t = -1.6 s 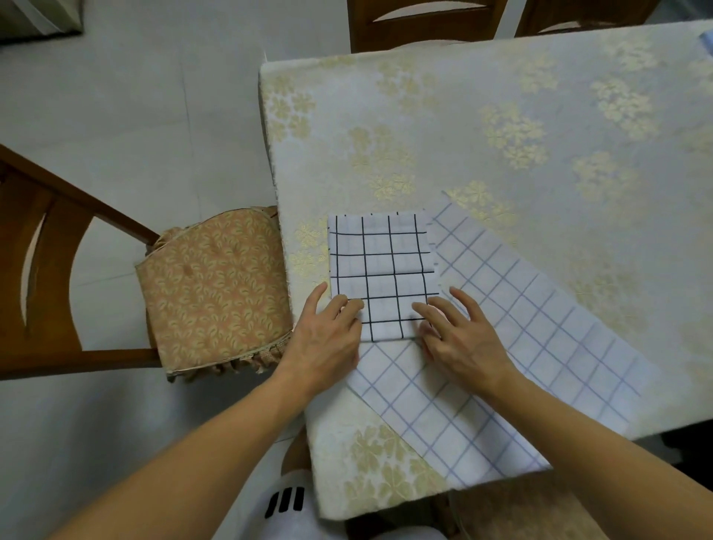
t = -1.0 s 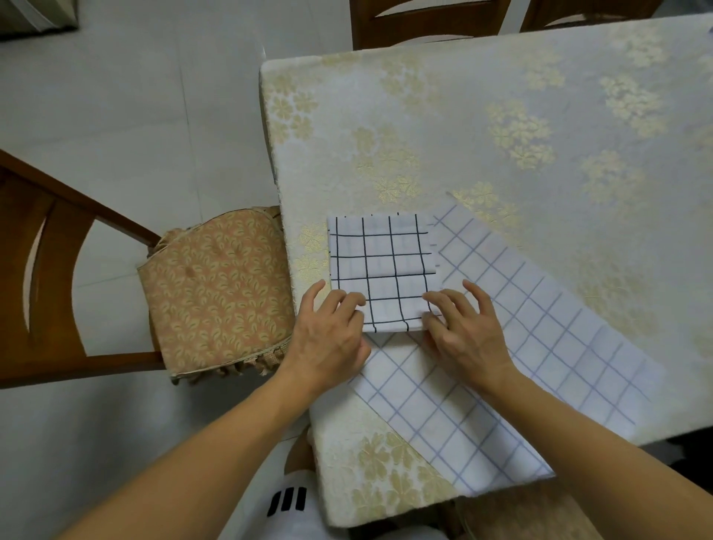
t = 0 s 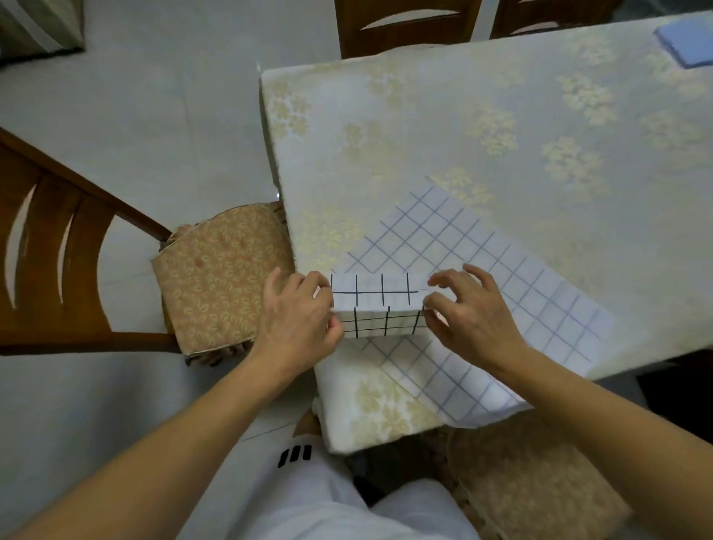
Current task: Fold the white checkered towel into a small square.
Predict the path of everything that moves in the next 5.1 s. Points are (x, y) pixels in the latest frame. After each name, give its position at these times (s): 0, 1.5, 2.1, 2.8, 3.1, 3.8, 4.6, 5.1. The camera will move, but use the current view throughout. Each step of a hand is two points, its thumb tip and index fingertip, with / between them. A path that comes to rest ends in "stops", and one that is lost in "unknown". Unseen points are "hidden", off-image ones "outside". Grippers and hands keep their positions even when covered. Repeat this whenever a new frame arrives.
white checkered towel: (377, 304) (367, 299) (367, 298) (368, 300) (370, 299) (371, 308) (364, 310) (211, 403)
left hand: (332, 314)/(321, 309) (363, 311)/(347, 270) (363, 311)/(347, 270) (313, 309)/(301, 308) (331, 306)/(321, 308) (332, 304)/(326, 316) (304, 293)/(300, 320) (105, 422)/(134, 414)
right hand: (430, 306)/(434, 304) (369, 306)/(389, 268) (372, 302)/(383, 267) (430, 302)/(438, 294) (419, 302)/(430, 304) (401, 296)/(414, 305) (412, 274)/(404, 291) (266, 336)/(270, 360)

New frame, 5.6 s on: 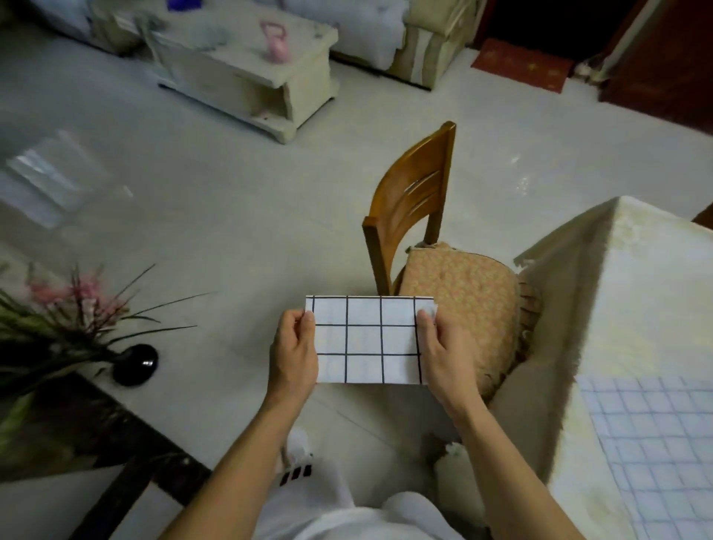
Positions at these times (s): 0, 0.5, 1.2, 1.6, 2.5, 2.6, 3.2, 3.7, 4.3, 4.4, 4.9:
white checkered towel: (369, 340) (238, 273) (248, 140) (286, 102) (381, 34) (397, 35) (513, 30) (577, 43) (661, 42) (672, 46) outside
left hand: (306, 313)/(312, 325) (174, 257)/(184, 271) (203, 126)/(209, 134) (249, 86)/(251, 93) (366, 17)/(365, 23) (383, 17)/(381, 23) (503, 13)/(501, 15) (575, 26)/(568, 32) (665, 29)/(657, 32) (676, 33)/(669, 35) outside
right hand: (421, 313)/(409, 322) (287, 241)/(287, 267) (286, 119)/(288, 141) (322, 89)/(320, 109) (414, 33)/(403, 48) (428, 36)/(418, 52) (545, 39)/(532, 44) (604, 56)/(590, 56) (687, 52)/(666, 60) (698, 56)/(675, 65) outside

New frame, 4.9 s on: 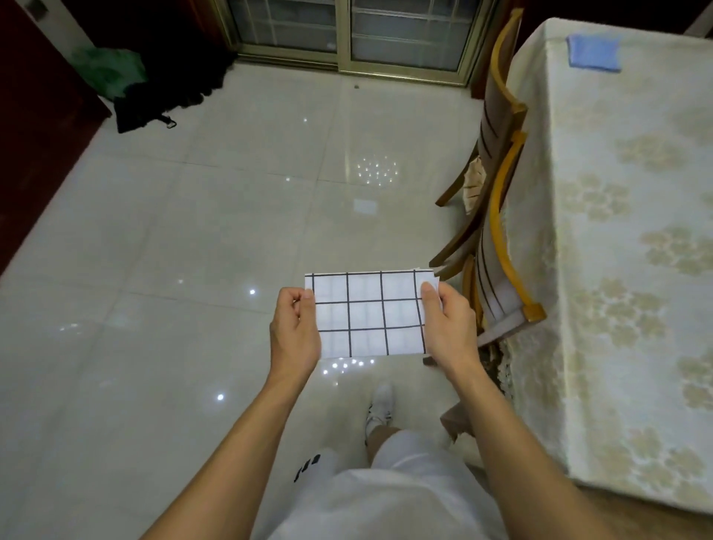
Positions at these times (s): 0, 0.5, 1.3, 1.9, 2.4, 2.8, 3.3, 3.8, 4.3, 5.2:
white checkered towel: (371, 314) (415, 193) (397, 45) outside outside outside outside outside (608, 32) (607, 32)
left hand: (306, 292)/(313, 307) (360, 174)/(366, 186) (359, 32)/(362, 39) outside outside outside outside outside (613, 21)/(605, 23) (613, 29)/(604, 33)
right hand: (428, 287)/(429, 315) (464, 171)/(460, 199) (438, 34)/(431, 60) outside outside outside outside outside (625, 51)/(611, 57) (620, 63)/(610, 78)

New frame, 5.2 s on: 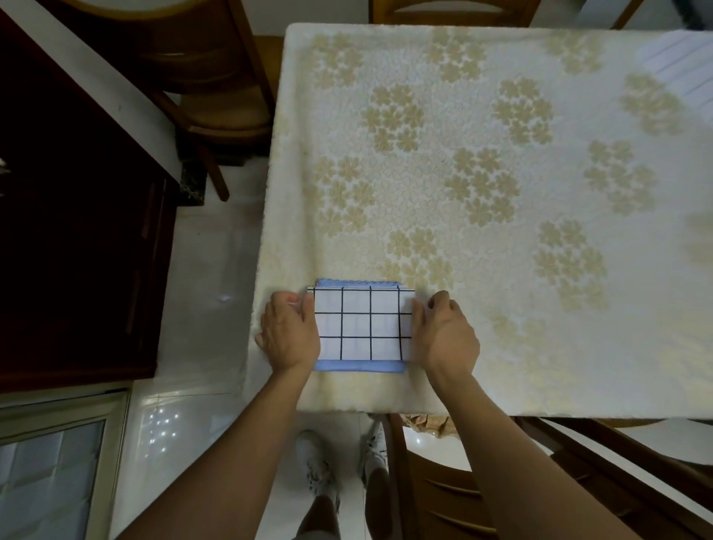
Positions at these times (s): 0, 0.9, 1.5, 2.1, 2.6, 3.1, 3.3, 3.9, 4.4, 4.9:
left hand: (304, 296)/(298, 306) (498, 257)/(487, 119) outside unknown
right hand: (419, 302)/(435, 311) (647, 291)/outside unknown

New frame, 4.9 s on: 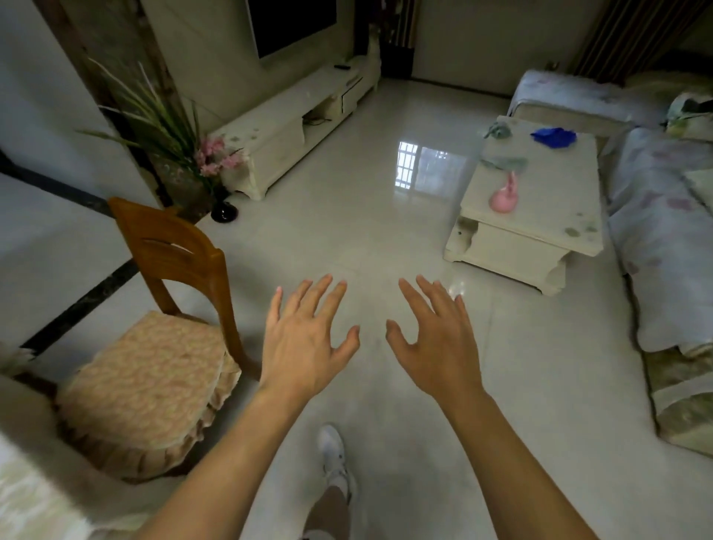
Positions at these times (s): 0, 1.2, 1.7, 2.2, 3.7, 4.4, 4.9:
left hand: (357, 325)/(338, 284) (240, 136)/(224, 125) (223, 98)/(204, 93) (173, 102)/(151, 99) outside outside outside
right hand: (392, 322)/(405, 285) (258, 133)/(258, 122) (232, 97)/(229, 91) (180, 97)/(173, 94) outside outside outside

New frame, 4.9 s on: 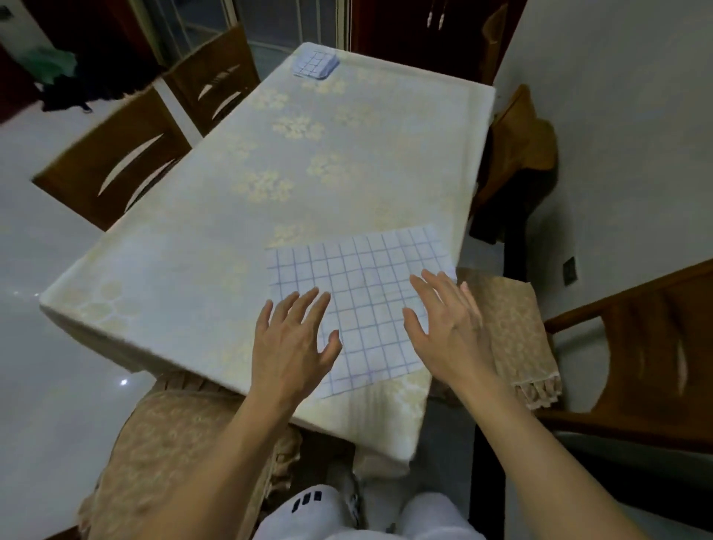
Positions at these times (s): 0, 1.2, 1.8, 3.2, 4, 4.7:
white checkered towel: (362, 308) (362, 308) (363, 310) (333, 259) (346, 282) (345, 293)
left hand: (334, 331)/(321, 298) (314, 264)/(306, 245) (316, 249)/(312, 233) (269, 210)/(266, 202) (297, 320)/(295, 317) (319, 340)/(307, 330)
right hand: (411, 310)/(417, 282) (398, 242)/(395, 224) (387, 244)/(381, 234) (357, 190)/(359, 188) (404, 286)/(408, 283) (394, 309)/(397, 300)

